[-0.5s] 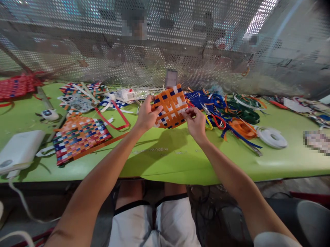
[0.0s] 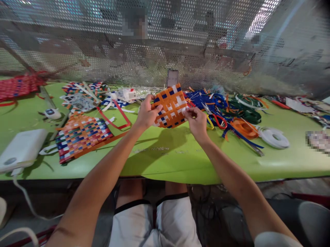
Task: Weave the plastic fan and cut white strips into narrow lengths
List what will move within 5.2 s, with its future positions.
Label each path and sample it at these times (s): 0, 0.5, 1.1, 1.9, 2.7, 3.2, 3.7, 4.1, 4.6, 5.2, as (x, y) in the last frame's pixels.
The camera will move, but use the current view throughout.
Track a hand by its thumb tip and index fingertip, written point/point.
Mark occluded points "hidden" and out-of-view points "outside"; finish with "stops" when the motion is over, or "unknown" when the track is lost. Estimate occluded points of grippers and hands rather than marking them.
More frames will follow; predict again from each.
orange, white and blue woven fan: (171, 107) (168, 120) (169, 129) (167, 129) (168, 128) stops
right hand: (184, 112)/(185, 112) (180, 122)/(180, 124) (176, 130)/(179, 132) (172, 129)/(178, 130) (175, 128)/(177, 127) (179, 132)/(174, 132) (178, 134)/(176, 134) (179, 134)/(177, 133) (179, 133)/(179, 127) (178, 134)/(184, 134)

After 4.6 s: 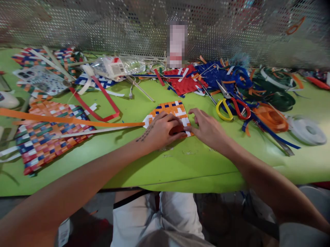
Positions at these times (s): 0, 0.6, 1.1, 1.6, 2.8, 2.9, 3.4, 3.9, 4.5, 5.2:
left hand: (186, 134)/(181, 127) (185, 133)/(181, 123) (186, 133)/(182, 122) (185, 133)/(184, 122) (187, 134)/(181, 115) (186, 134)/(181, 115) (185, 134)/(178, 117) (185, 134)/(179, 117) stops
right hand: (186, 126)/(186, 117) (186, 128)/(192, 126) (187, 132)/(191, 131) (187, 130)/(184, 126) (190, 125)/(186, 119) (189, 124)/(185, 119) (186, 132)/(183, 128) (185, 137)/(181, 124) (185, 136)/(183, 128) (183, 136)/(184, 127)

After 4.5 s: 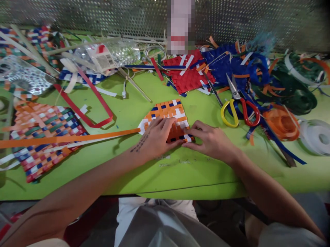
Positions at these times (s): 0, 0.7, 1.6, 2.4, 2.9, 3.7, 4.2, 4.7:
orange, white and blue woven fan: (168, 121) (167, 120) (166, 117) (174, 112) (232, 20) (210, 97) (166, 114) (159, 133)
multicolored checkered woven fan: (45, 140) (45, 140) (45, 140) (45, 140) (91, 217) (113, 195) stops
left hand: (185, 141)/(178, 122) (185, 141)/(178, 125) (183, 135)/(178, 115) (174, 111)/(167, 104) unknown
right hand: (183, 144)/(182, 133) (182, 143)/(184, 132) (180, 132)/(188, 130) (187, 117)/(193, 99) (316, 71)/(305, 49) (240, 101)/(237, 92) (185, 102)/(188, 93) (171, 120)/(172, 109)

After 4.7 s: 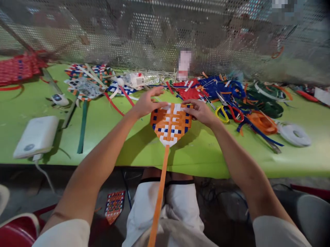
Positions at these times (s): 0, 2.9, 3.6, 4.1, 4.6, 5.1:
orange, white and blue woven fan: (172, 122) (166, 133) (164, 132) (166, 133) (167, 133) (170, 132)
right hand: (181, 110)/(181, 107) (177, 120)/(177, 119) (177, 120)/(176, 120) (176, 120)/(176, 120) (178, 120)/(176, 119) (182, 118)/(180, 117)

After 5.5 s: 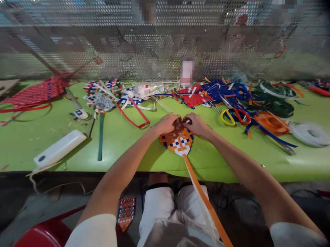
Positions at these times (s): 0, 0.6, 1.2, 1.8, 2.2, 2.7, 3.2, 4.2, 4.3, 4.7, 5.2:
white power bank with cable: (60, 149) (60, 149) (60, 149) (60, 149) (60, 149) (54, 154) (31, 131) (29, 128) stops
left hand: (175, 124)/(180, 123) (174, 125)/(180, 123) (173, 125)/(179, 124) (174, 124)/(179, 124) (172, 124)/(179, 124) (99, 127)/(92, 121) (70, 116)/(58, 102) (173, 124)/(180, 123) (173, 124)/(180, 123) (173, 124)/(180, 122) (175, 122)/(178, 121)
right hand: (184, 124)/(183, 123) (185, 124)/(182, 122) (185, 125)/(181, 123) (184, 125)/(181, 123) (184, 125)/(181, 124) (181, 125)/(182, 125) (181, 125)/(182, 125) (184, 123)/(183, 122) (184, 122)/(183, 121) (185, 123)/(184, 121) (188, 118)/(188, 121)

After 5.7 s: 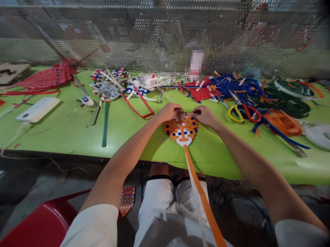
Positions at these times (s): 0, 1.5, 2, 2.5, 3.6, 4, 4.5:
orange, white and blue woven fan: (181, 128) (188, 129) stops
left hand: (180, 111)/(183, 113) (177, 119)/(187, 115) (179, 120)/(188, 117) (180, 120)/(188, 116) stops
right hand: (190, 114)/(191, 116) (188, 115)/(190, 113) (189, 117)/(191, 113) (202, 114)/(197, 110) (191, 115)/(193, 113) stops

